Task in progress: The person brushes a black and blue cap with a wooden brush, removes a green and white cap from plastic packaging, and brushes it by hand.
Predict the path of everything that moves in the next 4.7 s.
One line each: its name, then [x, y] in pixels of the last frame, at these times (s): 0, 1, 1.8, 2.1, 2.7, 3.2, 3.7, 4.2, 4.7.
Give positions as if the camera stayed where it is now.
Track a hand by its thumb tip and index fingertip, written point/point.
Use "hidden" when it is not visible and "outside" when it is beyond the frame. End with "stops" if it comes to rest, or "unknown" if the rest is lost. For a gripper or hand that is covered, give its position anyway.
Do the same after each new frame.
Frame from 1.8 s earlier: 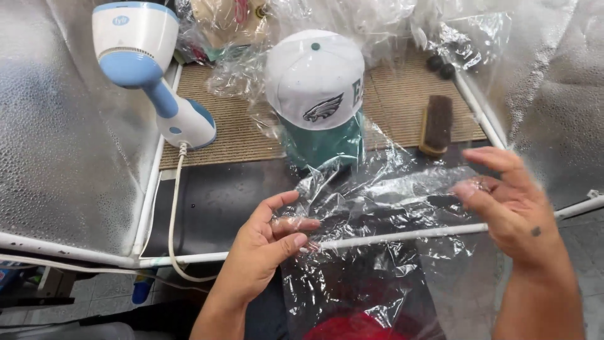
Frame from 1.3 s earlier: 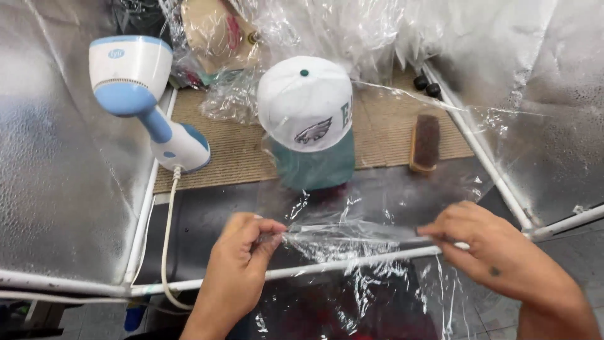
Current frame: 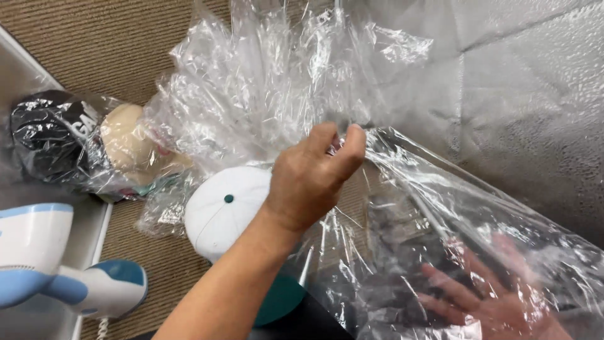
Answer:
clear plastic bag: [439, 241] [477, 112] [346, 53] [343, 67] [340, 74] hidden hidden hidden hidden
white and green baseball cap: [241, 231] [241, 231] [241, 231] [241, 231] [241, 231] [268, 222] [273, 271] [282, 272] [281, 276]
left hand: [341, 140]/[357, 135] [372, 84]/[392, 69] [359, 94]/[359, 92] [331, 105]/[332, 82] [333, 120]/[333, 92] [205, 219]/[193, 202] [208, 300]/[190, 271] [220, 323]/[205, 297] [213, 325]/[197, 300]
right hand: [524, 298]/[492, 233] [599, 215]/[588, 181] [371, 18]/[364, 28] [375, 42]/[368, 56] [395, 22]/[392, 43] [338, 123]/[329, 133] [270, 253]/[273, 216] [312, 257]/[321, 222] [362, 251]/[382, 217]

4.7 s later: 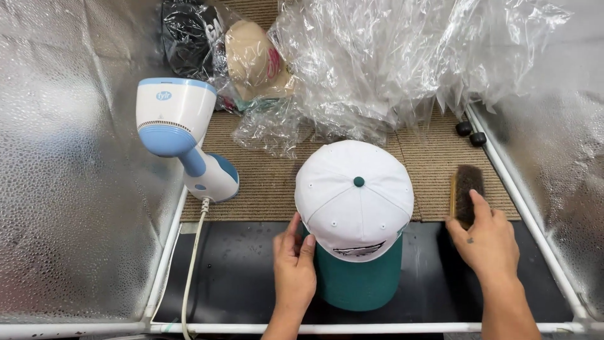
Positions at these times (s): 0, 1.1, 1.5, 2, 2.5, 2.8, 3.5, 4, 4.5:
wooden bristle brush: [467, 196] [388, 119] [370, 138] [353, 159] [370, 149] [354, 132] [405, 152] [394, 173] [421, 212]
left hand: [307, 236]/[291, 213] [391, 236]/[372, 219] [391, 238]/[372, 219] [390, 237]/[372, 216] [390, 239]/[372, 219] [392, 238]/[373, 220] [336, 185]/[326, 181] [332, 186]/[324, 166] [332, 185]/[324, 164]
right hand: [452, 218]/[479, 193] [385, 137]/[382, 116] [372, 140]/[363, 140] [368, 174]/[358, 155] [386, 173]/[378, 153] [355, 133]/[348, 130] [405, 158]/[397, 150] [409, 197]/[410, 169] [431, 223]/[436, 202]

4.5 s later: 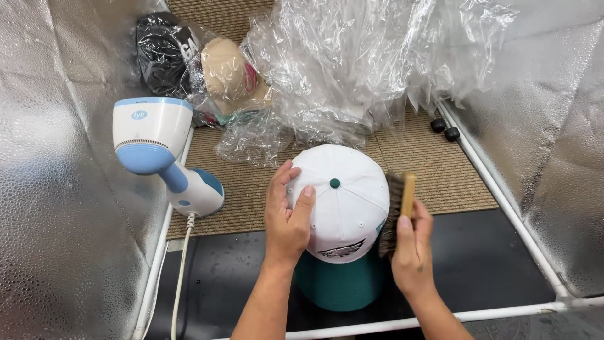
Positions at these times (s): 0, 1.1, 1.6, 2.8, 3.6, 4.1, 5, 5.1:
wooden bristle brush: [401, 210] hidden [366, 142] [387, 139] [289, 152] [287, 163] [284, 192] [279, 196]
left hand: [309, 190]/[300, 170] [309, 189]/[298, 172] [307, 189]/[296, 172] [307, 188]/[290, 168] [291, 149]/[280, 151] [313, 147]/[295, 153] [288, 216]/[269, 189] [278, 216]/[264, 194]
right hand: [408, 219]/[413, 199] [383, 181]/[375, 180] [369, 159]/[365, 151] [386, 145]/[389, 143] [339, 236]/[356, 204] stops

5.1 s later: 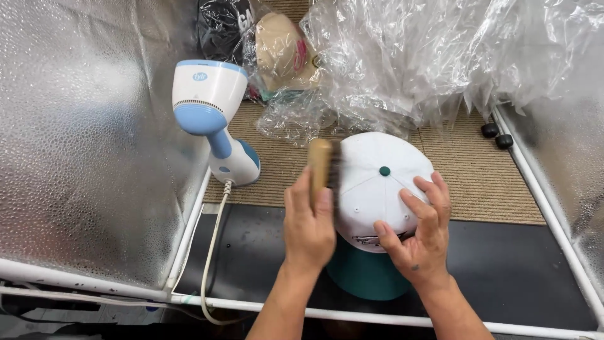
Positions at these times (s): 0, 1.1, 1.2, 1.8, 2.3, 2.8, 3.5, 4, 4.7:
wooden bristle brush: [324, 174] [386, 155] [335, 137] [342, 151] [316, 185] [328, 147] [308, 156] [345, 134] [360, 124]
left hand: [321, 193]/[307, 170] [372, 174]/[377, 144] [339, 157]/[339, 135] [340, 176]/[329, 147] [317, 205]/[304, 183] [325, 166]/[314, 145] [309, 159]/[304, 153] [344, 158]/[338, 131] [364, 130]/[355, 122]
right hand: [380, 222]/[404, 197] [381, 224]/[404, 198] [380, 224]/[404, 198] [382, 224]/[405, 197] [381, 224]/[406, 197] [375, 227]/[403, 197] [372, 232]/[404, 196] [369, 233]/[403, 197] [370, 234]/[388, 213]

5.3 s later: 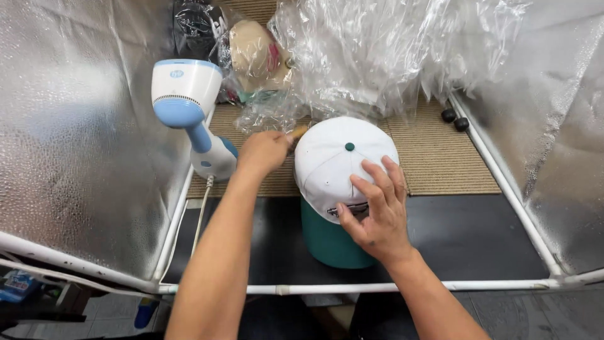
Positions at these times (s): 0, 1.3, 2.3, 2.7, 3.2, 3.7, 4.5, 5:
white and green baseball cap: [345, 188] [346, 217] [349, 218] [347, 212] stops
wooden bristle brush: [293, 136] [354, 129] [359, 144] [292, 147] [285, 198] [286, 201] [306, 229] [283, 218]
left hand: [289, 139]/[285, 140] [348, 136]/[348, 129] [358, 154]/[356, 142] [295, 153]/[286, 147] [284, 207]/[276, 195] [304, 226]/[286, 192] [292, 235]/[296, 216] [273, 220]/[276, 203]
right hand: [339, 212]/[352, 184] [336, 235]/[379, 192] [333, 232]/[378, 191] [336, 231]/[378, 191] [372, 178]/[387, 186] [336, 146]/[335, 140] [331, 145]/[336, 146] [331, 145]/[336, 145]

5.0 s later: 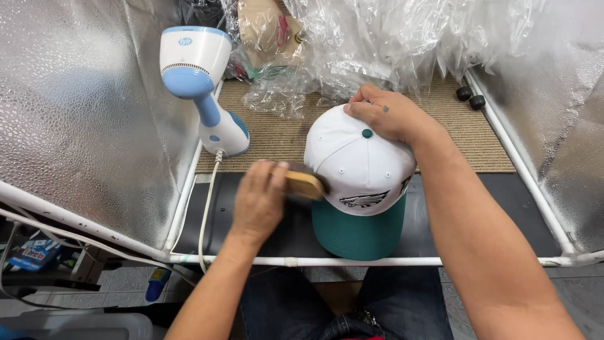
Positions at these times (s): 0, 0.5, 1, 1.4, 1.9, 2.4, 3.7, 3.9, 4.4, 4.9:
wooden bristle brush: [295, 183] [295, 185] [324, 216] [329, 203] [379, 200] [318, 145] [357, 139] [315, 108] [306, 109] [360, 110]
left hand: [285, 185]/[290, 167] [286, 185]/[293, 168] [306, 205]/[319, 191] [313, 205]/[319, 184] [358, 211]/[356, 173] [328, 169]/[301, 138] [346, 163]/[328, 131] [334, 128]/[313, 107] [317, 121]/[300, 110] [352, 121]/[342, 99]
right hand: [348, 107]/[353, 109] [349, 108]/[352, 109] [349, 108]/[353, 109] [349, 107]/[352, 108] [347, 107]/[351, 108] [348, 107]/[352, 108] [365, 96]/[359, 99] [376, 98]/[370, 96] [389, 97]/[387, 99] [374, 133]/[397, 115]

